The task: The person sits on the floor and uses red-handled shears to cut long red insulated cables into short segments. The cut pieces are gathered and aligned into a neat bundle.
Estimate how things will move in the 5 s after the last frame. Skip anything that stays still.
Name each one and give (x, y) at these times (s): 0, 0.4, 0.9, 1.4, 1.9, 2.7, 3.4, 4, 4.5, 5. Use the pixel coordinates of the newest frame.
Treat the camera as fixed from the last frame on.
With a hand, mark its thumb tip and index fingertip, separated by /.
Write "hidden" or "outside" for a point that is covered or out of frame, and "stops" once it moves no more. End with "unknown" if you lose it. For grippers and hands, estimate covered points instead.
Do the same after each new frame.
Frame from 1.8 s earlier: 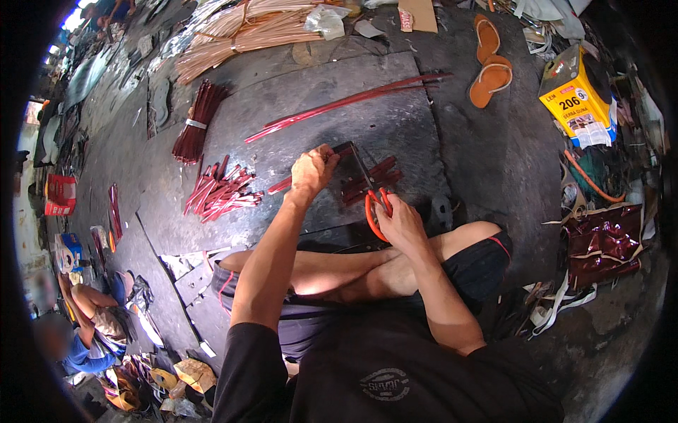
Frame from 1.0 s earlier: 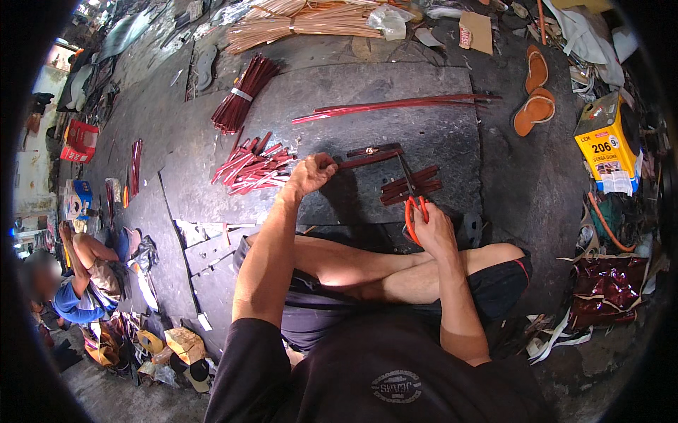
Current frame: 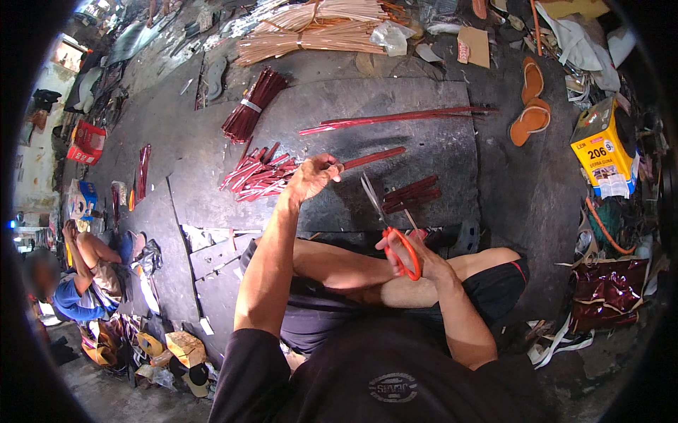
red-handled shears: (388, 228) (336, 206) (371, 222) (519, 196) (519, 185) (512, 187) (468, 208) (541, 232) (530, 262) (532, 266)
short bunch of red strips: (360, 162) (334, 166) (316, 165) (333, 152) hidden hidden hidden hidden hidden hidden
bunch of long red strips: (394, 117) (394, 117) (394, 117) (394, 117) (394, 117) (394, 117) (394, 117) (394, 117) (396, 117) (313, 168)
small batch of cut red strips: (411, 195) (411, 195) (411, 195) (411, 195) (417, 189) (233, 164) hidden hidden hidden hidden
left hand: (340, 168)/(340, 170) (312, 178)/(314, 179) (282, 183)/(277, 178) (323, 166)/(316, 157) (407, 202)/(401, 190) (240, 181)/(242, 163) (452, 200)/(455, 190) (424, 148)/(425, 133) (346, 126)/(345, 119) (232, 213)/(229, 205)
right hand: (389, 235)/(382, 251) (328, 214)/(340, 226) (358, 214)/(355, 221) (527, 193)/(497, 195) (520, 187)/(493, 187) (523, 181)/(494, 183) (455, 224)/(457, 219) (530, 238)/(537, 237) (538, 241)/(549, 239) (376, 129)/(353, 128)

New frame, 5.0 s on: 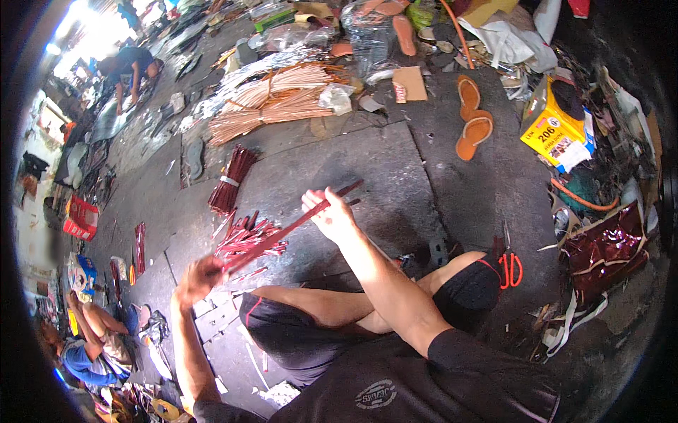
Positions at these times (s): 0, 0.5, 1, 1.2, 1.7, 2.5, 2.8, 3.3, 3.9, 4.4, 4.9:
red-handled shears: (509, 259) (509, 259) (509, 259) (509, 259) (509, 259) (509, 259) (509, 259) (509, 259) (510, 224) (401, 216) (380, 237)
bunch of long red strips: (288, 229) (325, 225) (351, 246) (341, 258) (360, 228) (365, 229) (358, 233) (121, 294) (293, 254) (303, 248) (302, 248)
left hand: (228, 275)/(224, 269) (324, 227)/(331, 230) (348, 230)/(359, 228) (333, 209)/(338, 200) (359, 219)/(364, 219) (364, 229)/(369, 225) (358, 241)/(363, 241) (75, 247)/(80, 242) (329, 237)/(328, 238) (352, 217)/(348, 217) (354, 215)/(347, 214)
right hand: (332, 186)/(314, 190) (321, 265)/(314, 251) (383, 227)/(380, 224) (377, 245)/(371, 240) (372, 228)/(371, 223) (374, 224)/(376, 219) (371, 227)/(370, 220) (506, 276)/(512, 274) (511, 238)/(512, 232) (402, 226)/(410, 224) (387, 248)/(392, 234)

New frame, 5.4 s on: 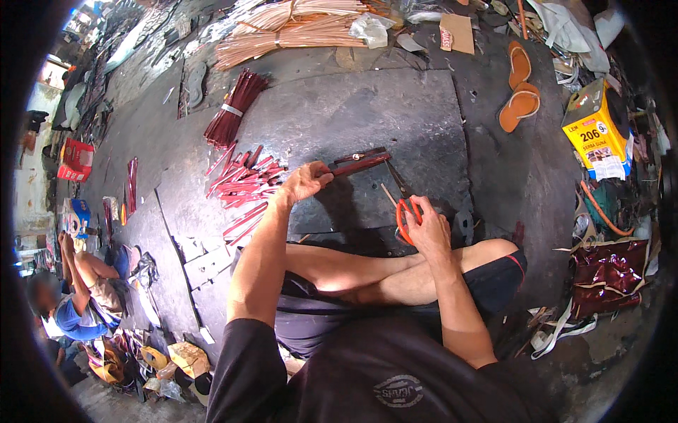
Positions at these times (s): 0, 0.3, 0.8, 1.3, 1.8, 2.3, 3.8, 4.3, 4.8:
red-handled shears: (404, 201) (405, 202) (386, 231) (385, 219) (402, 204) (423, 187) (390, 232) (383, 215) (403, 207)
bunch of long red strips: (312, 184) (313, 183) (328, 173) (351, 193) (349, 213) (339, 188) (329, 175) (357, 183) (351, 196)
left hand: (330, 176)/(327, 175) (331, 176)/(329, 176) (346, 169)/(343, 172) (377, 192)/(372, 194) (382, 218)/(385, 207) (367, 176)/(363, 177) (337, 175)/(332, 177) (370, 183)/(366, 187) (371, 188)/(372, 189)
right hand: (409, 212)/(415, 199) (409, 212)/(416, 200) (390, 233)/(378, 250) (373, 236)/(384, 220) (391, 211)/(396, 227) (414, 196)/(419, 196) (387, 232)/(390, 237) (374, 224)/(383, 236) (386, 216)/(393, 225)

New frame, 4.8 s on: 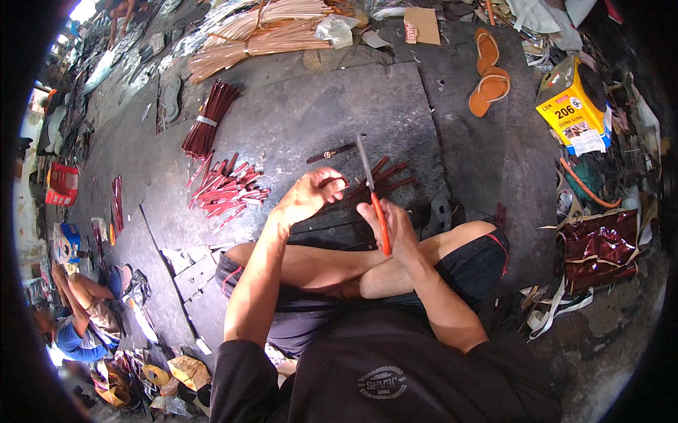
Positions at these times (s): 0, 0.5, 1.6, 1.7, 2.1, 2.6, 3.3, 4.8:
red-handled shears: (375, 199) (385, 181) (392, 178) (389, 181) (391, 189) (372, 195) (377, 192) (384, 206)
bunch of long red strips: (323, 194) (348, 200) (354, 199) (342, 193) (318, 175) (310, 174) (317, 169) (299, 172)
left hand: (342, 184)/(344, 185) (351, 181)/(356, 178) (356, 201)/(350, 196) (349, 189)/(344, 186) (343, 158)/(335, 158) (340, 161)/(329, 158) (299, 175)/(297, 173) (320, 181)/(311, 174)
right hand: (359, 209)/(368, 219) (367, 198)/(370, 198) (374, 195)/(378, 193) (376, 194)/(382, 192) (392, 201)/(403, 194) (378, 204)/(389, 198) (382, 203)/(390, 201) (392, 205)/(373, 225)

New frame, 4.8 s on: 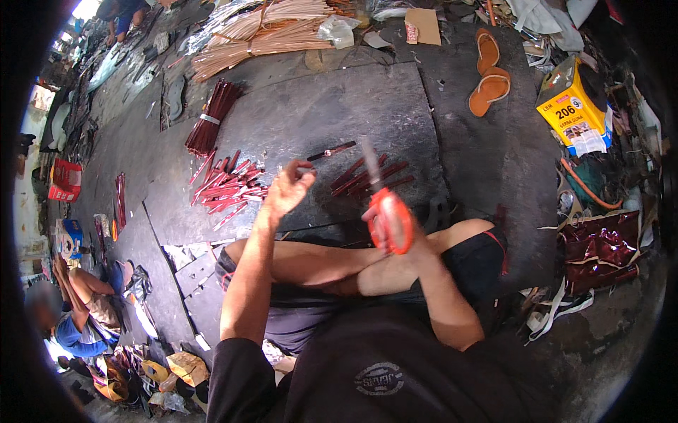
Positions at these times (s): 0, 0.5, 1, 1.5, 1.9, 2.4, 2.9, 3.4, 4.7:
red-handled shears: (383, 203) (518, 241) (513, 234) (513, 262) stops
large pile of cut red strips: (228, 184) (228, 184) (228, 184) (228, 184) (228, 184) (228, 184) (228, 184) (238, 188) (255, 177)
dark strap with metal buckle: (331, 151) (331, 151) (331, 151) (331, 151) (331, 151) (331, 151) (331, 151) (331, 151) (400, 128)
left hand: (321, 179)/(313, 171) (369, 188)/(366, 173) (265, 181)/(260, 157) (292, 167)/(293, 156) (358, 227)/(359, 207) (193, 192)/(187, 183) (187, 192)/(185, 190) (243, 199)/(218, 163) (242, 175)/(229, 167)
right hand: (391, 202)/(372, 221) (531, 224)/(516, 225) (510, 236)/(513, 234) (515, 252)/(527, 251) (473, 202)/(482, 187) (312, 201)/(315, 184) (334, 190)/(334, 180) (331, 198)/(331, 187) (386, 140)/(397, 124)

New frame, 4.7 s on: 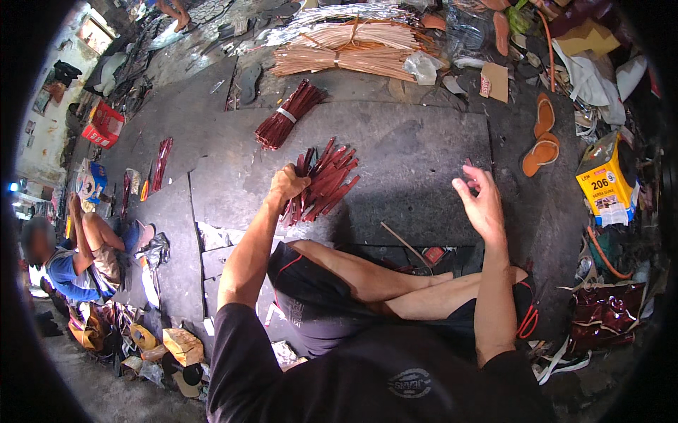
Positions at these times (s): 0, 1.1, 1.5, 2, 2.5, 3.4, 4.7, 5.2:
large pile of cut red strips: (318, 183) (402, 191) (395, 191) (412, 194) (408, 192) (404, 194) stops
left hand: (306, 177)/(293, 166) (409, 186)/(411, 184) (397, 187)/(401, 184) (415, 193)/(410, 182) (416, 191)/(409, 179) (411, 190)/(407, 184) stops
right hand: (458, 182)/(468, 170) (416, 183)/(414, 185) (441, 170)/(435, 172) (412, 185)/(413, 184) (415, 183)/(414, 180) (423, 179)/(423, 177) (417, 182)/(413, 184) (434, 171)/(439, 170)

